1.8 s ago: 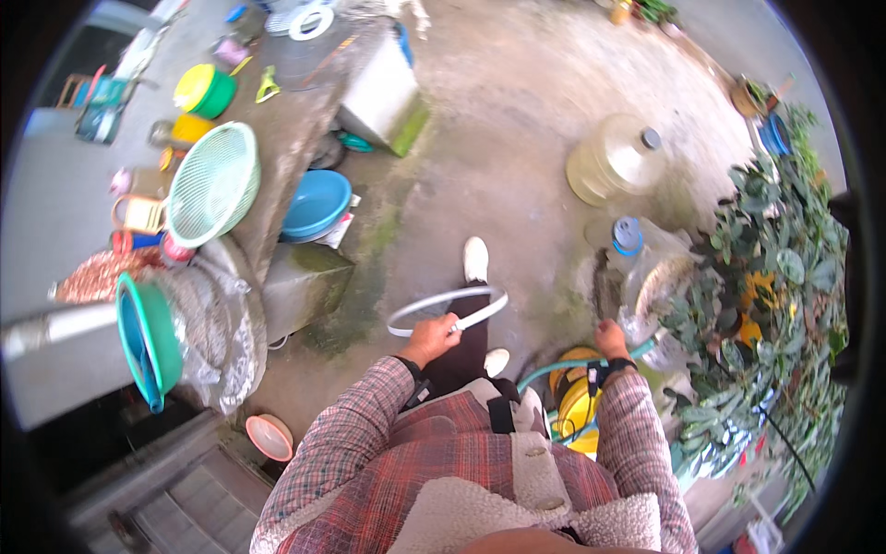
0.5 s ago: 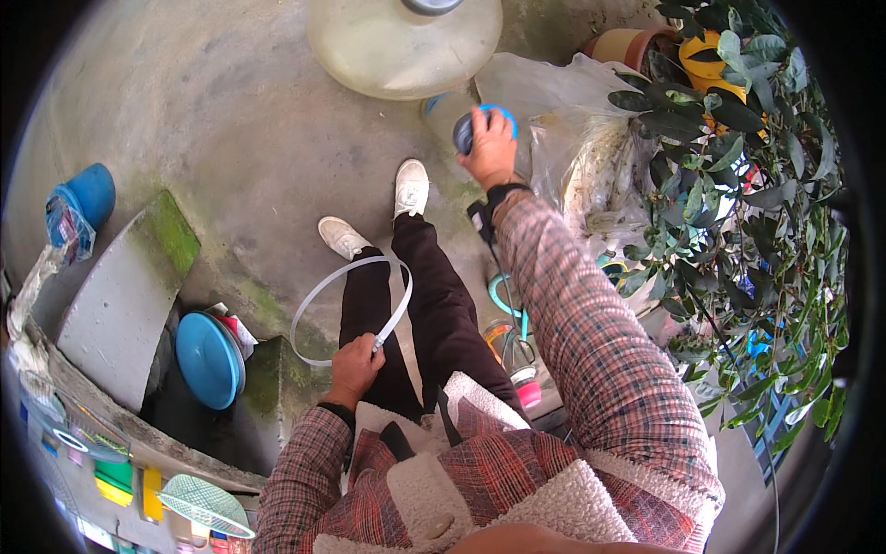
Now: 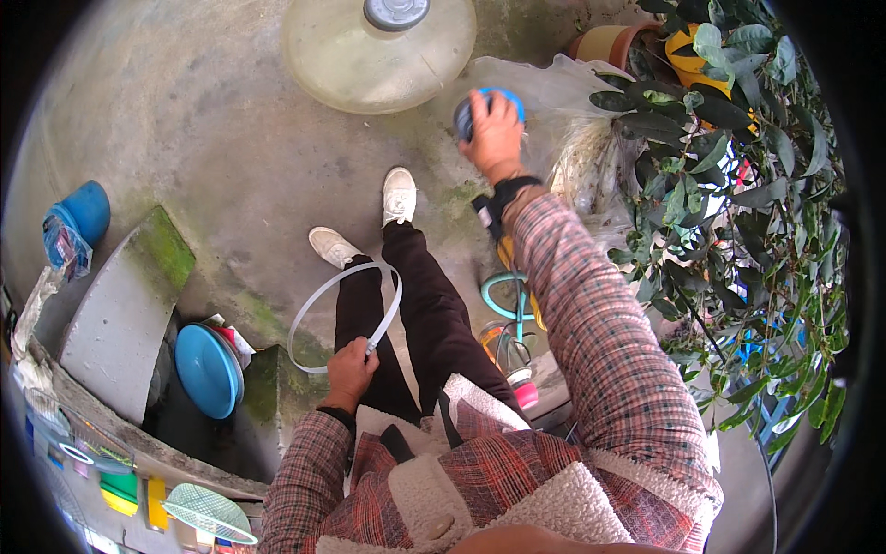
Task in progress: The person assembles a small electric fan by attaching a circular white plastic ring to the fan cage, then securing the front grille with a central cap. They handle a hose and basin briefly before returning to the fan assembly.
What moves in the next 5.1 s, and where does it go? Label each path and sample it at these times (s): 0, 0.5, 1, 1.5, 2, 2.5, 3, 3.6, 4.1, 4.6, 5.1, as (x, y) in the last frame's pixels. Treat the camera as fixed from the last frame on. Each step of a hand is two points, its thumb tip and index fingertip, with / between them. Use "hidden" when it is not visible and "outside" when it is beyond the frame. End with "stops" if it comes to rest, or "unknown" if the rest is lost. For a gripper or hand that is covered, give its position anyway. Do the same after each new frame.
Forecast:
white plastic fan ring: (346, 317) (346, 317) (350, 312) (345, 319) (285, 373) (242, 448) (246, 483) (209, 521) (171, 475) (160, 353) (162, 332)
small clear bottle with blue handle: (483, 118) (526, 58) (499, 64) (473, 111) (480, 120) stops
pale green plastic colander: (209, 514) (209, 514) (209, 514) (209, 514) (209, 514) (209, 514) (209, 514) (209, 514) (209, 514) outside outside
left hand: (373, 351)/(364, 351) (375, 350)/(367, 351) (381, 346)/(372, 346) (383, 347)/(377, 344) (309, 378)/(300, 374) (267, 451)/(256, 442) (254, 523)/(233, 506) (189, 543)/(167, 540) (209, 501)/(192, 509) outside outside
right hand: (469, 144)/(474, 94) (533, 82)/(552, 40) (497, 87)/(509, 43) (478, 135)/(474, 84) (459, 210)/(459, 184) (395, 347)/(358, 311) (264, 458)/(225, 448) (198, 520)/(185, 500) (176, 481)/(171, 473) (168, 362)/(169, 350) (146, 308)/(149, 292)

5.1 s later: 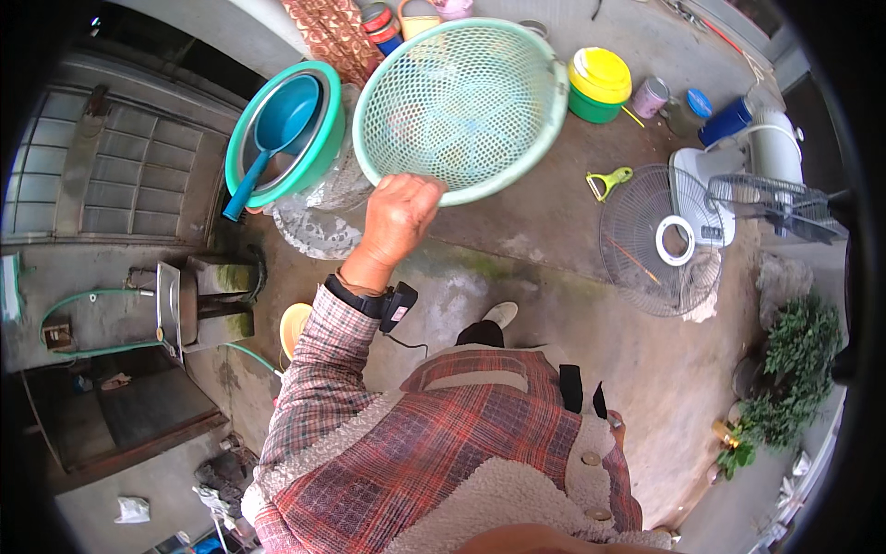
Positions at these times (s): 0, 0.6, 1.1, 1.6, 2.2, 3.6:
white plastic fan ring: (593, 407) (594, 406) (583, 420) (558, 455) (568, 446) (680, 436)
pale green plastic colander: (460, 111) (264, 87) (281, 108) (281, 108) (281, 108) hidden
round wire fan grille with white hub: (671, 241) (671, 241) (671, 241) (672, 240) (641, 228) (716, 282)
left hand: (434, 202)/(440, 191) (285, 127)/(278, 115) (482, 153)/(484, 133) (660, 266)/(664, 243) (615, 249)/(614, 228) (670, 429)/(681, 431)
right hand: (602, 415)/(603, 411) (592, 411)/(594, 406) (579, 424)/(580, 420) (553, 455)/(557, 449) (565, 448)/(567, 445) (660, 445)/(667, 439)

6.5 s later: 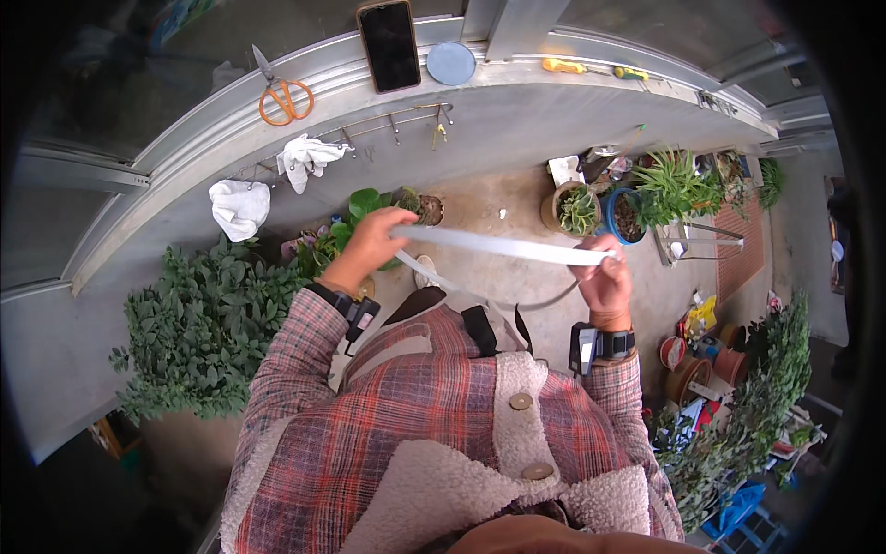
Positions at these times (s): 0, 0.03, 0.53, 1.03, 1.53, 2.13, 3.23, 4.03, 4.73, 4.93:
white plastic fan ring: (498, 263) (497, 253) (472, 146) (393, 151) (412, 133) (389, 145) (402, 175) (395, 175) (397, 171) (405, 169)
left hand: (409, 240)/(418, 216) (398, 231)/(404, 213) (433, 117)/(428, 110) (464, 127)/(464, 121) (361, 147)/(358, 132) (338, 229)/(316, 224) (349, 225)/(353, 230) (345, 226)/(352, 229) (336, 218)/(339, 223) (330, 210)/(333, 216)
right hand: (598, 267)/(586, 261) (610, 256)/(597, 249) (529, 197)/(530, 177) (479, 136)/(476, 126) (474, 127)/(472, 114) (498, 146)/(493, 143) (451, 232)/(447, 227) (440, 232)/(429, 225) (460, 192)/(474, 179) (469, 169)/(494, 154)

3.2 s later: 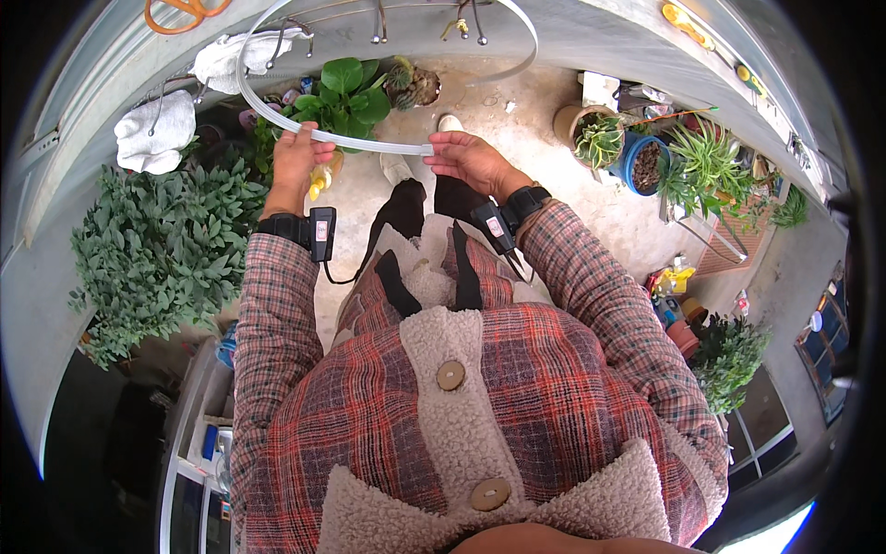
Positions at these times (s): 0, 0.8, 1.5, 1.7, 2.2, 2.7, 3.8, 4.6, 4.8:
white plastic fan ring: (388, 69) (374, 72) (381, 59) (393, 57) (392, 58) (414, 53) (397, 75) (392, 89) (370, 103)
left hand: (307, 124)/(313, 127) (302, 125)/(312, 126) (290, 114)/(294, 118) (282, 104)/(287, 108) (282, 105)/(276, 110) (353, 128)/(354, 125) (396, 198)/(394, 172) (345, 167)/(354, 169) (319, 147)/(339, 155)
right hand: (442, 149)/(437, 137) (426, 157)/(413, 141) (467, 101)/(490, 84) (487, 68)/(527, 58) (509, 55)/(502, 57) (513, 75)/(498, 78) (504, 89)/(495, 89) (527, 93)/(554, 66) (525, 118)/(548, 59)

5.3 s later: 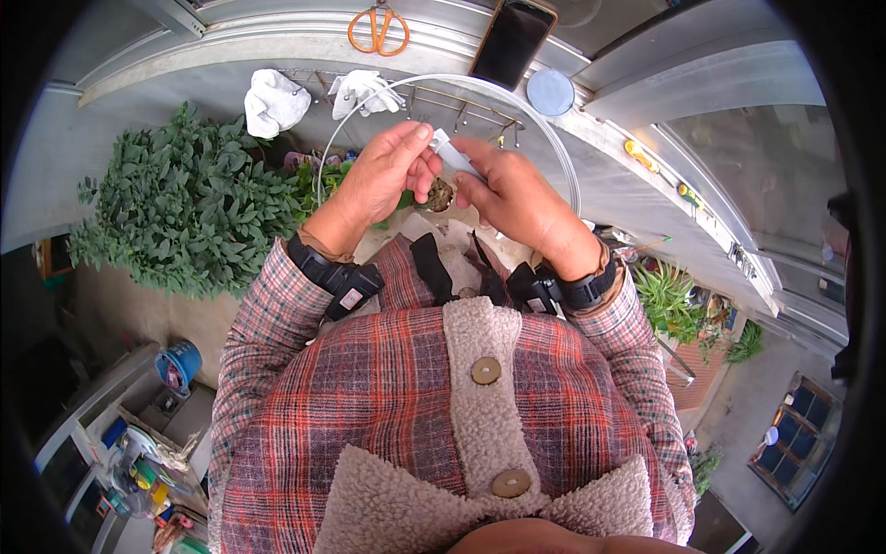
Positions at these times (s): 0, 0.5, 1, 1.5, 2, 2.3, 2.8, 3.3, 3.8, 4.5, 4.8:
white plastic fan ring: (448, 155) (449, 158) (454, 160) (473, 150) (451, 157) (459, 138) (442, 136) (442, 136) (442, 136) hidden hidden
round blue-grey fan cap: (550, 91) (550, 91) (550, 91) (550, 91) (550, 91) (550, 91) (550, 90) (575, 103) (361, 454) (278, 475) (260, 499)
left hand: (425, 124)/(438, 148) (415, 130)/(430, 150) (405, 136)/(420, 153) (374, 125)/(365, 119) (410, 93)/(407, 80) (423, 98)/(417, 91) (350, 247)/(345, 238) (377, 372)/(373, 369) (374, 442)/(365, 431) (286, 469)/(290, 465) (271, 492)/(266, 492)
right hand: (466, 179)/(456, 162) (457, 175)/(453, 179) (453, 183)/(451, 177) (463, 222)/(450, 215) (461, 224)/(454, 218) (501, 197)/(500, 193) (539, 107)/(566, 73) (587, 97)/(606, 74) (365, 432)/(356, 430) (268, 454)/(272, 452) (227, 460)/(232, 457)

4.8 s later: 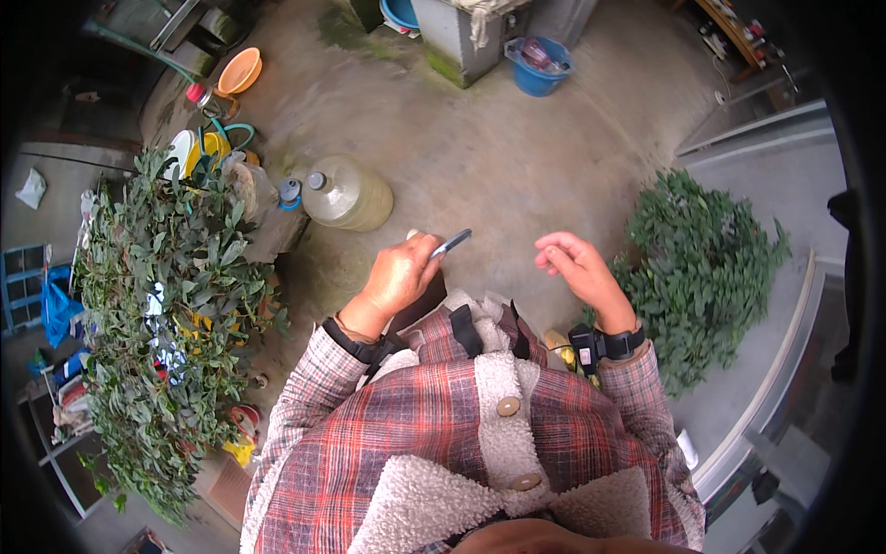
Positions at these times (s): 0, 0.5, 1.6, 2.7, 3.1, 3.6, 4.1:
round blue-grey fan cap: (450, 244) (442, 84) (431, 2) outside outside (343, 20) (280, 102)
left hand: (442, 257)/(444, 244) (422, 103)/(428, 74) outside outside outside (336, 17)/(336, 20) (273, 97)/(273, 102)
right hand: (545, 250)/(534, 249) (448, 75)/(439, 76) outside outside outside outside outside

